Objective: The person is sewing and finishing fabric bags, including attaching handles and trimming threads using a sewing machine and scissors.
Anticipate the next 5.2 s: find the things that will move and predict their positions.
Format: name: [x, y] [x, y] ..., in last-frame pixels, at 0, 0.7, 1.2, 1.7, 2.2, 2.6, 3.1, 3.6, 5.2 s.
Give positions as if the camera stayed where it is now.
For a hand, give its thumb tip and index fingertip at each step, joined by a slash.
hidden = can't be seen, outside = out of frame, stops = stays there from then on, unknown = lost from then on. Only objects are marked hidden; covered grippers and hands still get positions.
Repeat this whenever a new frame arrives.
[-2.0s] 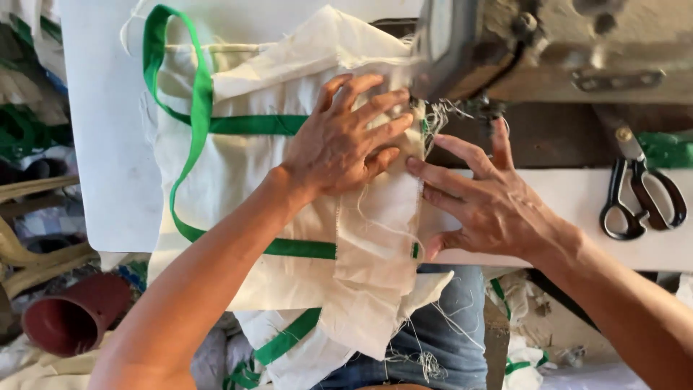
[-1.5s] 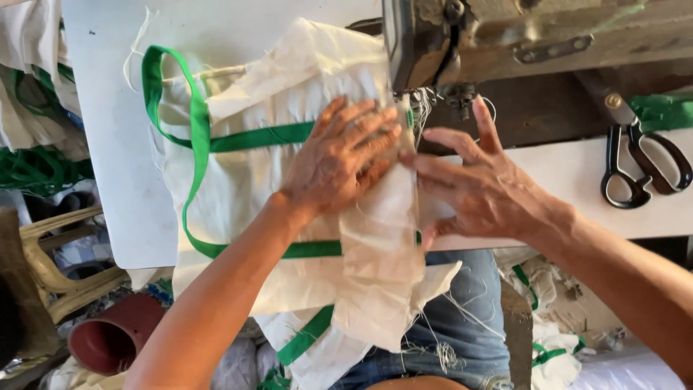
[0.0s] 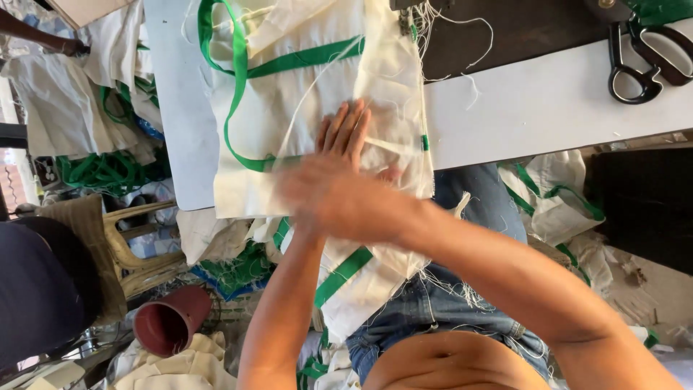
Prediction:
black tailor's scissors: [626, 24] [608, 31] [427, 165] [378, 98] [369, 84] [362, 70] [614, 97] [622, 39] [622, 39]
loose white thread: [309, 92] [328, 54] [303, 30] [292, 24] [258, 99] [262, 98] [113, 195] hidden hidden
left hand: [395, 171]/[368, 113] [332, 44]/[336, 47] [302, 29]/[306, 40] [279, 18]/[285, 24] [261, 6]/[270, 24] [260, 9]/[266, 27] [201, 208]/[192, 199] [394, 224]/[384, 214] [376, 162]/[376, 154]
right hand: [314, 216]/[311, 212] [617, 105]/[639, 52] [474, 217]/[443, 154] [407, 109]/[385, 106] [392, 98]/[375, 87] [375, 90]/[369, 72] [592, 163]/[618, 129] [460, 204]/[456, 194] [443, 190]/[428, 195]

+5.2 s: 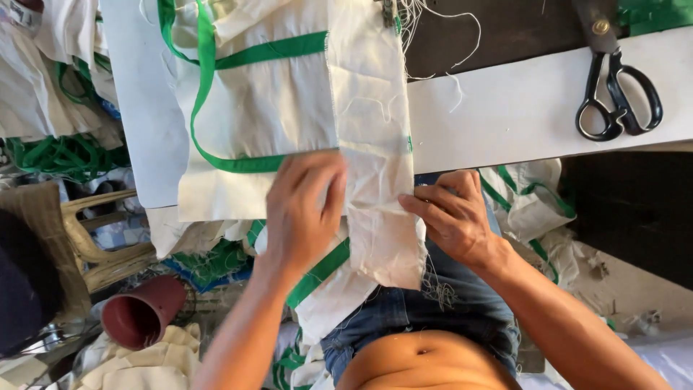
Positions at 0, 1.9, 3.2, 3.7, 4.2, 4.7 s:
white fabric bag with green handle: [295, 108] [286, 72] [283, 53] [288, 48] [285, 34] [272, 4]
left hand: [349, 170]/[349, 161] outside [370, 18]/outside [367, 6]/outside outside outside
right hand: [420, 200]/[404, 204] [399, 108]/[397, 120] [410, 127]/[401, 134] [403, 119]/[401, 126] [402, 80]/[397, 91] [399, 59]/[395, 71]

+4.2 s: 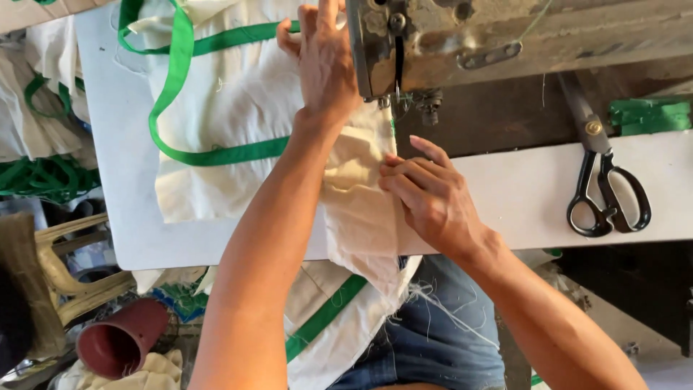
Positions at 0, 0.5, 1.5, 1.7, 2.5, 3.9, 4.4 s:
white fabric bag with green handle: [273, 97] [262, 80] [277, 88] [268, 84] [261, 77] [258, 58] [253, 50]
left hand: [373, 41]/[366, 44] [352, 80]/[352, 60] [368, 172]/[368, 171] [371, 170]/[369, 172] [362, 166]/[379, 144] [360, 163]/[371, 122] [352, 141]/[359, 98]
right hand: [392, 174]/[387, 185] [389, 151]/[385, 161] [403, 145]/[403, 164] [391, 182]/[399, 169] [392, 205]/[398, 174] [392, 174]/[387, 125] [446, 196]/[450, 166]

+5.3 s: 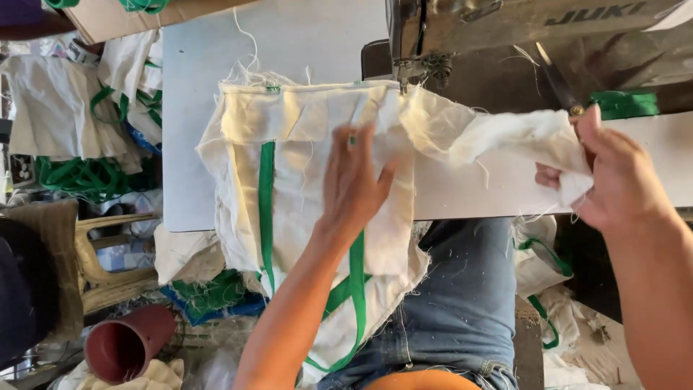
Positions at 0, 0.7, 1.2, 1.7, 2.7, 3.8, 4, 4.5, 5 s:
white fabric bag with green handle: [314, 179] [335, 174] [337, 177] [339, 176] [312, 166] [333, 175] [334, 182] [343, 194] [354, 206]
left hand: [390, 165]/[372, 129] [340, 78]/[370, 63] [392, 105]/[392, 91] [399, 100]/[403, 98] [394, 101]/[396, 101] [398, 275]/[402, 248] [384, 265]/[393, 271] [385, 289]/[396, 292] [375, 305]/[372, 300]
right hand: [583, 116]/[552, 141] [392, 258]/[405, 273] [401, 245]/[397, 243] [395, 247]/[395, 248] [394, 252]/[400, 257] [413, 258]/[410, 246] [412, 272]/[416, 249] [414, 299]/[407, 296] [519, 313]/[525, 297]

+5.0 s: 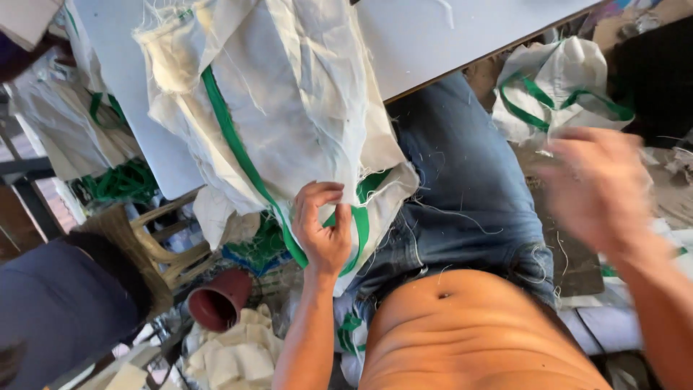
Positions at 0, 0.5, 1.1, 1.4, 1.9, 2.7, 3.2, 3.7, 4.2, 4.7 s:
white fabric bag with green handle: [279, 103] [279, 107] [286, 103] [276, 90] [260, 78] [253, 85] [239, 62] [236, 58] [236, 59] [227, 33]
left hand: [339, 203]/[340, 200] [376, 183]/[383, 181] [390, 190]/[374, 181] [346, 167]/[349, 156] [343, 162]/[354, 169] [349, 157]/[358, 157] [313, 88]/[317, 16] [316, 79]/[310, 88] [318, 80]/[314, 86] [315, 66]/[313, 53]
right hand: [538, 170]/[543, 149] [392, 169]/[389, 168] [396, 182]/[378, 177] [370, 184]/[352, 178] [372, 83]/[367, 49] [365, 113]/[364, 57] [363, 106]/[357, 54] [362, 99]/[343, 39] [362, 94]/[351, 44] [370, 71]/[334, 19]

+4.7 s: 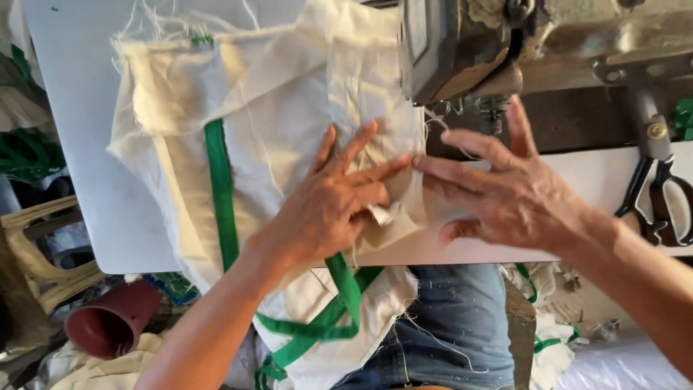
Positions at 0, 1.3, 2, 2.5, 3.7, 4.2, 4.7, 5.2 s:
white fabric bag with green handle: [276, 141] [303, 191] [298, 170] [285, 129] [268, 109] [275, 110] [278, 106] [264, 103]
left hand: [374, 214]/[381, 208] [417, 254]/[424, 259] [404, 264]/[394, 195] [416, 192]/[421, 146] [409, 168]/[403, 148] stops
right hand: [436, 244]/[412, 176] [439, 235]/[456, 221] [430, 268]/[430, 268] [422, 265]/[428, 260] [431, 187]/[431, 179] [430, 223]/[434, 183] [429, 225]/[444, 187] [425, 234]/[433, 190]

